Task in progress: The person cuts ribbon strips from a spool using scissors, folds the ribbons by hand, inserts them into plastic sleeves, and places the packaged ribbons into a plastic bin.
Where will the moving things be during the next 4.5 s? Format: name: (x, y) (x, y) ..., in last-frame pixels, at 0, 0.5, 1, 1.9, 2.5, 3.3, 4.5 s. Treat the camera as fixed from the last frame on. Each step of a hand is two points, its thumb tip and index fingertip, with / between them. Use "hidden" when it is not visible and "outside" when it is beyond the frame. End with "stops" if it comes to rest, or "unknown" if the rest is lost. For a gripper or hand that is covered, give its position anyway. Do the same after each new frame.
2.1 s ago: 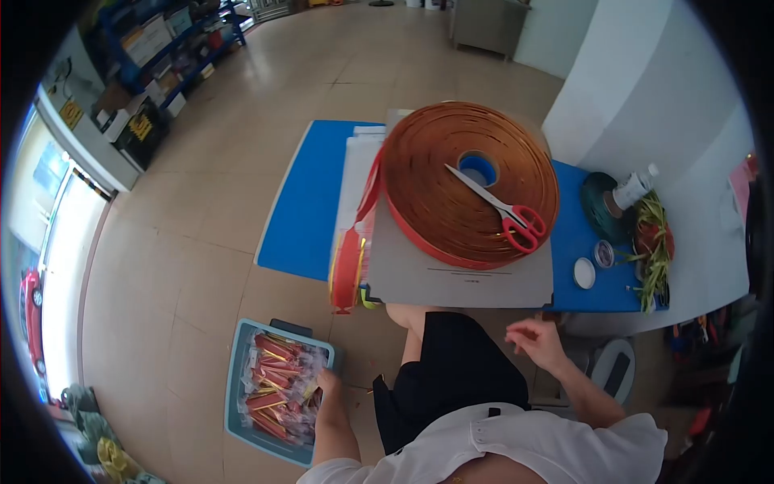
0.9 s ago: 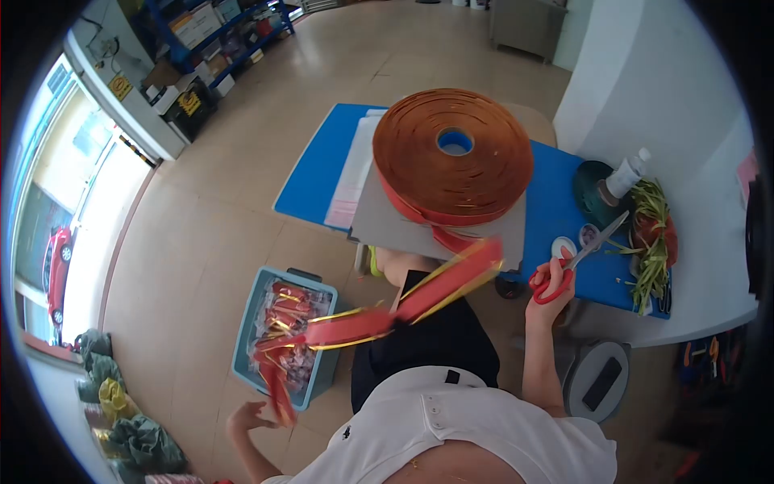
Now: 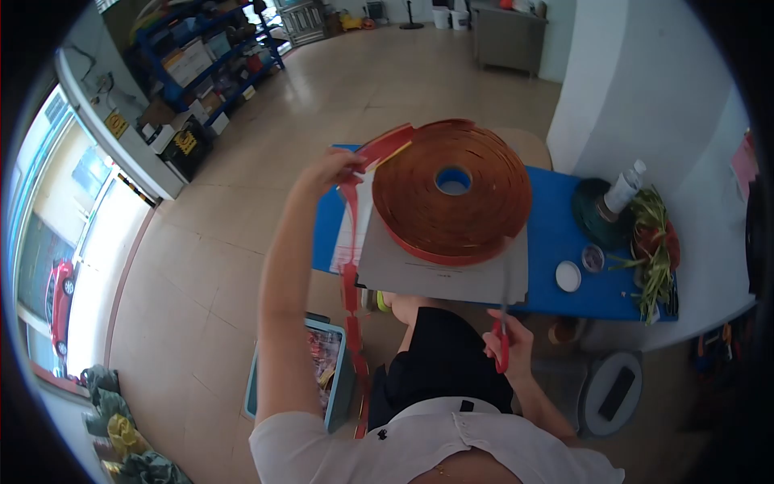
red-handled scissors: (503, 317) (465, 318) (468, 310) (447, 218) stops
red gold-edged ribbon strip: (351, 254) (398, 308) (394, 314) (309, 275) (322, 287) (215, 278) (281, 273)
red gold-edged ribbon strip: hidden (459, 214) (481, 234) (485, 213) stops
left hand: (361, 159)/(363, 164) (382, 325)/(386, 325) (383, 330)/(386, 329) (306, 286)/(314, 278) (337, 311)/(357, 314) (162, 228)/(193, 211) (260, 275)/(310, 259)
right hand: (485, 337)/(491, 313) (466, 324)/(452, 326) (464, 320)/(456, 319) (333, 316)/(335, 308) (315, 280)/(312, 241) (319, 372)/(308, 360) (313, 313)/(317, 302)

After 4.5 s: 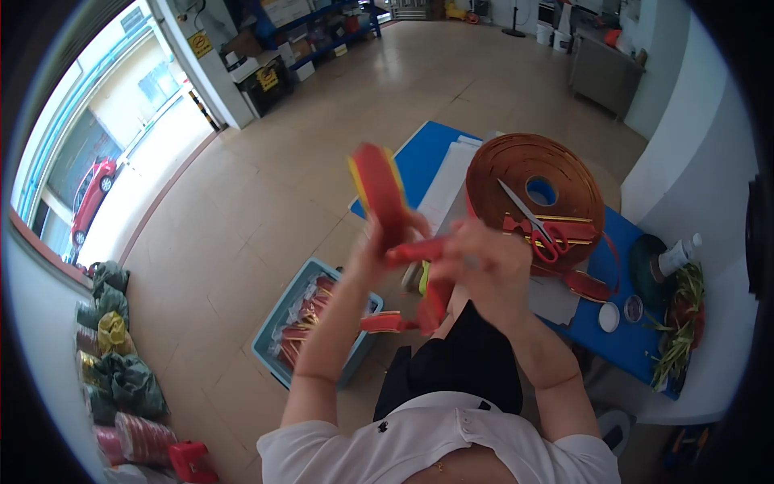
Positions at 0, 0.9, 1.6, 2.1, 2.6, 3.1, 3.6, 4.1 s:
red gold-edged ribbon strip: (389, 218) (376, 225) (462, 264) (467, 305) (464, 275) (486, 301) (501, 279) (483, 281)
clear plastic sleeve: hidden hidden hidden hidden hidden (443, 197) (447, 191) (426, 257)
left hand: (368, 213)/(416, 215) (361, 186)/(384, 184) (467, 320)/(485, 311) (450, 315)/(486, 321) (466, 275)/(463, 264) (432, 202)/(430, 193) (435, 196)/(438, 183) (438, 277)/(445, 286)
right hand: (433, 264)/(443, 254) (461, 312)/(462, 305) (481, 220)/(479, 192) (499, 244)/(492, 227) (482, 262)/(454, 247) (488, 283)/(473, 289) (503, 263)/(490, 268) (480, 257)/(474, 256)

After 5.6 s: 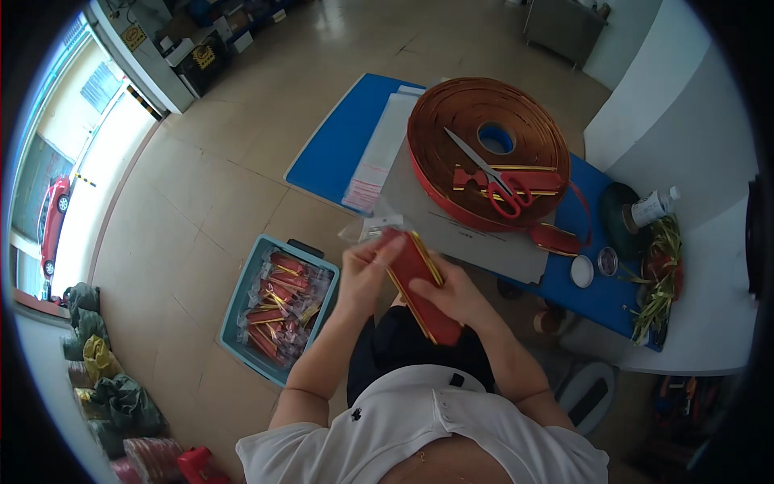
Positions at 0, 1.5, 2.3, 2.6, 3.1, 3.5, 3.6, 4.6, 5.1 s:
red-handled scissors: (491, 174) (491, 174) (491, 174) (491, 174) (491, 174) (491, 174) (492, 174) (609, 229) (581, 216)
red gold-edged ribbon strip: (417, 284) (362, 266) (349, 259) (307, 259) (275, 286) (285, 280) (285, 280) hidden hidden
red gold-edged ribbon strip: (532, 181) (532, 181) (532, 181) (532, 181) (532, 181) (532, 181) (532, 181) (228, 256) (424, 243)
clear plastic sleeve: (385, 242) (341, 256) (333, 253) (298, 256) (275, 286) (285, 280) (285, 280) hidden hidden
left hand: (399, 244)/(408, 242) (321, 241)/(339, 218) (361, 266)/(369, 217) (363, 256)/(380, 240) (289, 275)/(296, 273) (322, 234)/(317, 227) (409, 242)/(412, 233) (134, 301)/(125, 268) (226, 352)/(218, 349)
right hand: (417, 274)/(409, 273) (430, 282)/(433, 272) (410, 275)/(418, 262) (403, 272)/(418, 246) (407, 296)/(410, 300) (522, 217)/(524, 212) (516, 195)/(522, 184) (607, 221)/(600, 223) (567, 209)/(572, 218)

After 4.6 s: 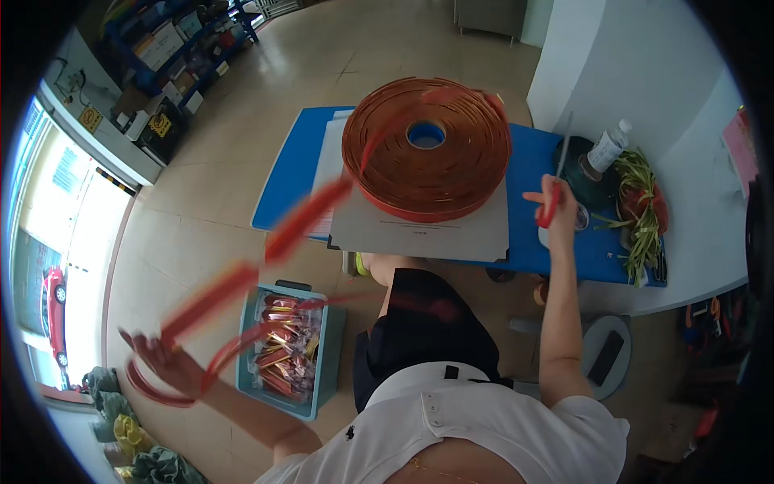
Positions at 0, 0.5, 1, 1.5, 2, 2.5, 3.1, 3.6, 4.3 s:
red-handled scissors: (556, 184) (525, 181) (525, 136) (467, 246) (479, 304) (469, 304) (455, 280) (424, 182) (424, 182)
red gold-edged ribbon strip: (212, 302) (378, 251) (423, 194) (439, 241) (408, 266) (412, 284) (388, 285) (262, 190) (283, 234)
left hand: (141, 354)/(128, 329) (241, 397)/(234, 396) (421, 167)/(427, 157) (433, 246)/(441, 258) (398, 262)/(403, 259) (401, 278)/(404, 276) (375, 271)/(377, 269) (200, 154)/(209, 148) (288, 308)/(315, 247)
right hand: (548, 176)/(543, 181) (504, 179)/(515, 185) (506, 144)/(525, 143) (442, 279)/(455, 258) (478, 337)/(472, 314) (467, 331)/(457, 311) (457, 314)/(453, 287) (318, 224)/(306, 201) (227, 191)/(221, 158)

